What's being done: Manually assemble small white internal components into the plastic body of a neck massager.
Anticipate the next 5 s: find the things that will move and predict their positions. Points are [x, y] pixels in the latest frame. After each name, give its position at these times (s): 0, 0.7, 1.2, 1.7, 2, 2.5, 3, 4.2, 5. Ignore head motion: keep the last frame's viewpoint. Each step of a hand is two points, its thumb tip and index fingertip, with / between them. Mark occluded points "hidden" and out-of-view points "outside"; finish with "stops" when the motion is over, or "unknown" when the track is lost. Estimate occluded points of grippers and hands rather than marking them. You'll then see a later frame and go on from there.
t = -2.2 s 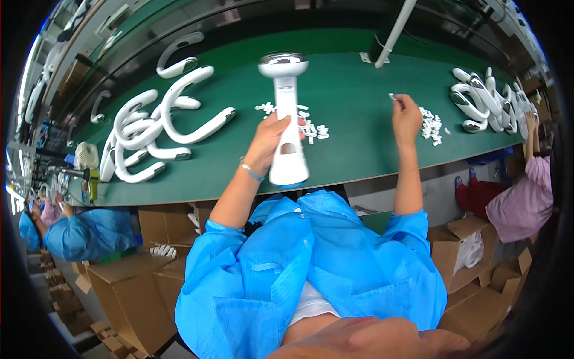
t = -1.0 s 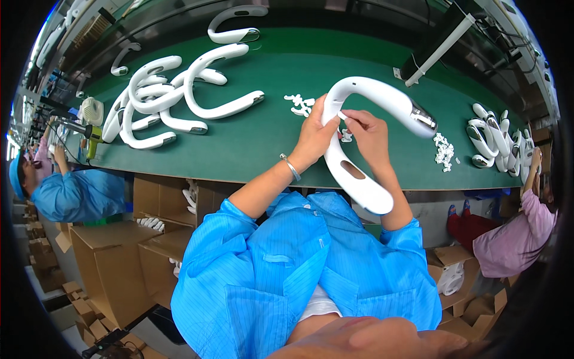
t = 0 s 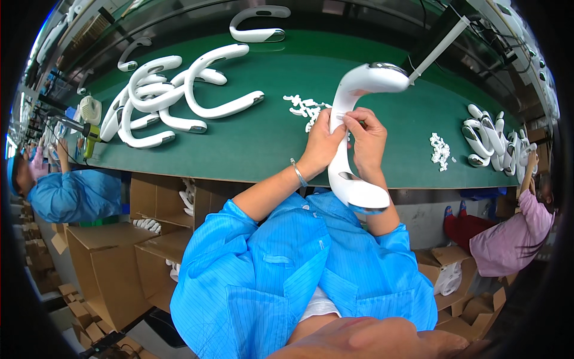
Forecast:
white U-shaped neck massager: [342, 106] [351, 115] [355, 123] [321, 108] [333, 105] [356, 105] [460, 96] [491, 141] [493, 130]
white U-shaped neck massager: [233, 31] [233, 31] [233, 31] [233, 31] [233, 31] [233, 31] [233, 31] [344, 24] [347, 87]
small white plastic insert: hidden hidden hidden [344, 131] [353, 129] hidden hidden [357, 141] [374, 120]
left hand: [346, 127]/[343, 113] [345, 130]/[347, 117] [341, 150]/[346, 146] [320, 134]/[323, 128] [332, 133]/[332, 124] [349, 132]/[350, 126] [433, 107]/[429, 96] [324, 30]/[321, 31] [341, 88]/[341, 92]
right hand: [349, 121]/[350, 120] [364, 131]/[360, 120] [359, 118]/[356, 109] [352, 137]/[349, 131] [360, 132]/[356, 130] [375, 127]/[374, 125] [441, 144]/[429, 127] [499, 155]/[509, 165] [379, 124]/[377, 121]

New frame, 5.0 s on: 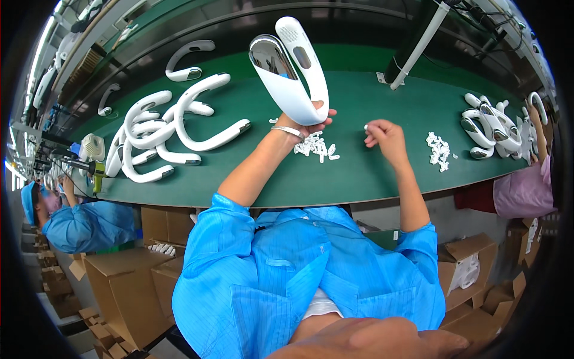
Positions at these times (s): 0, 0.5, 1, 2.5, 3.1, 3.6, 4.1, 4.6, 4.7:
white U-shaped neck massager: [312, 115] [326, 129] [330, 121] [322, 133] [331, 128] [342, 132] [367, 118] [450, 101] [448, 101]
white U-shaped neck massager: [169, 72] [169, 72] [169, 72] [169, 72] [169, 72] [169, 72] [169, 72] [265, 44] [265, 45]
small white plastic insert: [367, 127] [342, 133] hidden hidden hidden hidden hidden hidden hidden
left hand: [323, 103]/[325, 107] [329, 117]/[329, 109] [336, 138]/[341, 126] [340, 162]/[343, 146] [347, 166]/[345, 147] [341, 163]/[344, 150] [355, 146]/[359, 134] [280, 45]/[266, 40] [276, 47]/[263, 44]
right hand: [369, 133]/[367, 130] [348, 135]/[343, 133] [345, 148]/[343, 148] [351, 155]/[351, 143] [351, 164]/[349, 156] [350, 165]/[355, 148] [356, 161]/[358, 147] [441, 126]/[447, 121] [442, 125]/[446, 120]

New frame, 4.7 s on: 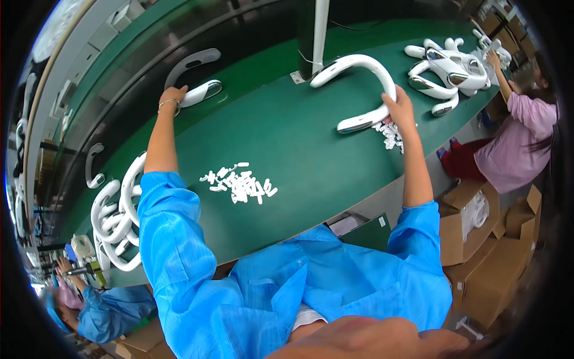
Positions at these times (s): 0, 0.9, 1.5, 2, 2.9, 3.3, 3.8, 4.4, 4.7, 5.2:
white U-shaped neck massager: [381, 72] [368, 77] [368, 77] [368, 77] [377, 89] [359, 69] [348, 91] [356, 122] [351, 130] [386, 52]
white U-shaped neck massager: [174, 97] [187, 212] [180, 227] [128, 218] [127, 211] stops
small white plastic insert: hidden hidden hidden hidden [398, 105] [394, 103] [343, 127] hidden hidden hidden
left hand: [186, 93]/[174, 94] [217, 195]/[217, 175] [196, 236]/[182, 215] [138, 228]/[123, 219] [354, 83]/[364, 73] [333, 89]/[332, 76] [346, 132]/[342, 115] [344, 160]/[341, 138] [343, 166]/[345, 147] [328, 88]/[320, 69]
right hand: [385, 99]/[389, 90] [386, 113]/[388, 109] [379, 118]/[383, 114] [382, 116]/[387, 117] [401, 108]/[396, 104] [398, 105]/[394, 100] [356, 129]/[352, 123] [355, 153]/[358, 131] [351, 156]/[351, 135] [377, 80]/[367, 81]

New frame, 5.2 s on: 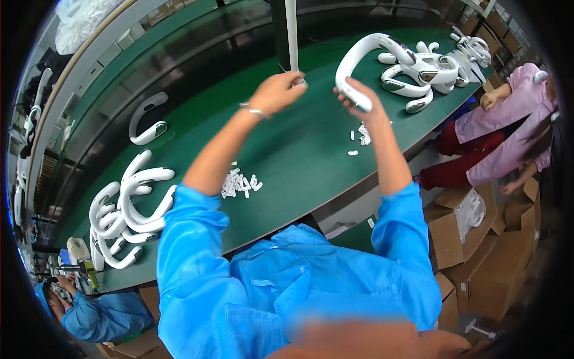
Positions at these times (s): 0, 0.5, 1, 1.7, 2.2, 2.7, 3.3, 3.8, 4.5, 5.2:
white U-shaped neck massager: [352, 56] [385, 61] [374, 51] hidden hidden hidden hidden hidden hidden hidden
white U-shaped neck massager: [133, 136] [141, 127] [147, 121] [241, 139] [273, 152] [282, 148] [276, 151] [273, 172] [279, 169] [254, 189]
small white plastic insert: hidden hidden hidden [322, 109] [313, 125] [305, 141] [309, 161] hidden hidden hidden
left hand: [303, 91]/[297, 77] [149, 121]/[143, 121] [151, 116]/[153, 116] [275, 134]/[272, 123] [299, 141]/[298, 126] [304, 152]/[303, 133] [297, 148]/[303, 143] [305, 156]/[305, 145] [305, 160]/[309, 154] [285, 198]/[296, 190]
right hand: [348, 82]/[341, 85] [367, 79]/[377, 80] [363, 108]/[363, 106] [328, 114]/[326, 106] [314, 149]/[315, 131] [318, 149]/[316, 139] [318, 166]/[311, 158] [309, 157]/[309, 155] [325, 156]/[322, 147] [288, 155]/[284, 146]

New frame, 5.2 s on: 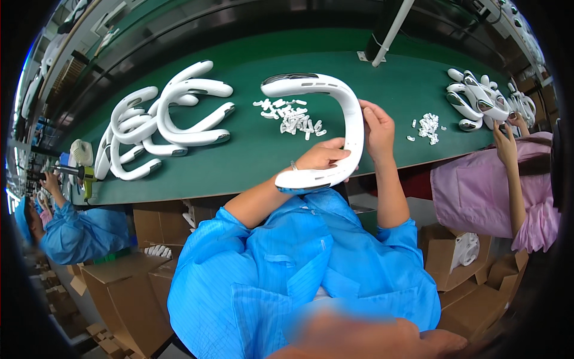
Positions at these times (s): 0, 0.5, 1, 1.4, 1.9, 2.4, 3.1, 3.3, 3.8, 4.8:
white U-shaped neck massager: [354, 121] [331, 76] [362, 84] [383, 84] [349, 61] [328, 76] [340, 72] [345, 78] [361, 80] [486, 83]
small white plastic insert: hidden hidden [378, 105] [376, 104] [383, 108] [331, 110] hidden hidden hidden hidden
left hand: [349, 151]/[357, 149] [334, 96]/[337, 93] [362, 104]/[363, 102] [375, 116]/[375, 99] [343, 103]/[340, 87] [330, 114]/[329, 102] [340, 113]/[341, 102] [339, 111]/[343, 102] [354, 107]/[355, 107] [231, 90]/[219, 78]
right hand: [362, 114]/[360, 104] [329, 137]/[330, 133] [384, 112]/[381, 107] [383, 108]/[381, 107] [391, 114]/[390, 113] [339, 115]/[335, 112] [345, 110]/[344, 105] [348, 113]/[349, 108] [364, 109]/[363, 103] [460, 92]/[456, 84]

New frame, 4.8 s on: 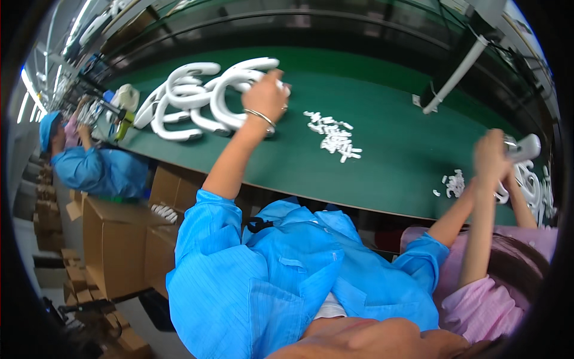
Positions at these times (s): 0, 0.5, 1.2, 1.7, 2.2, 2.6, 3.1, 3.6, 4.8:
white U-shaped neck massager: [218, 99] [207, 98] [344, 102] [386, 98] [394, 110] [400, 121] [421, 102] [447, 110] [447, 115]
white U-shaped neck massager: [231, 72] [231, 72] [231, 72] [231, 72] [231, 72] [231, 72] [231, 72] [231, 72] [215, 78]
small white plastic insert: hidden hidden [384, 112] [381, 126] hidden hidden hidden hidden hidden
left hand: [282, 93]/[275, 78] [218, 94]/[207, 89] [346, 98]/[353, 106] [381, 117]/[382, 113] [384, 127]/[390, 120] [386, 139]/[388, 120] [407, 126]/[410, 118] [434, 118]/[428, 109] [218, 86]/[213, 81]
right hand: [494, 154]/[492, 145] [349, 126]/[345, 119] [390, 118]/[386, 112] [389, 135]/[391, 128] [391, 140]/[390, 137] [392, 143]/[394, 134] [414, 150]/[410, 143] [423, 149]/[426, 138] [333, 130]/[333, 126]

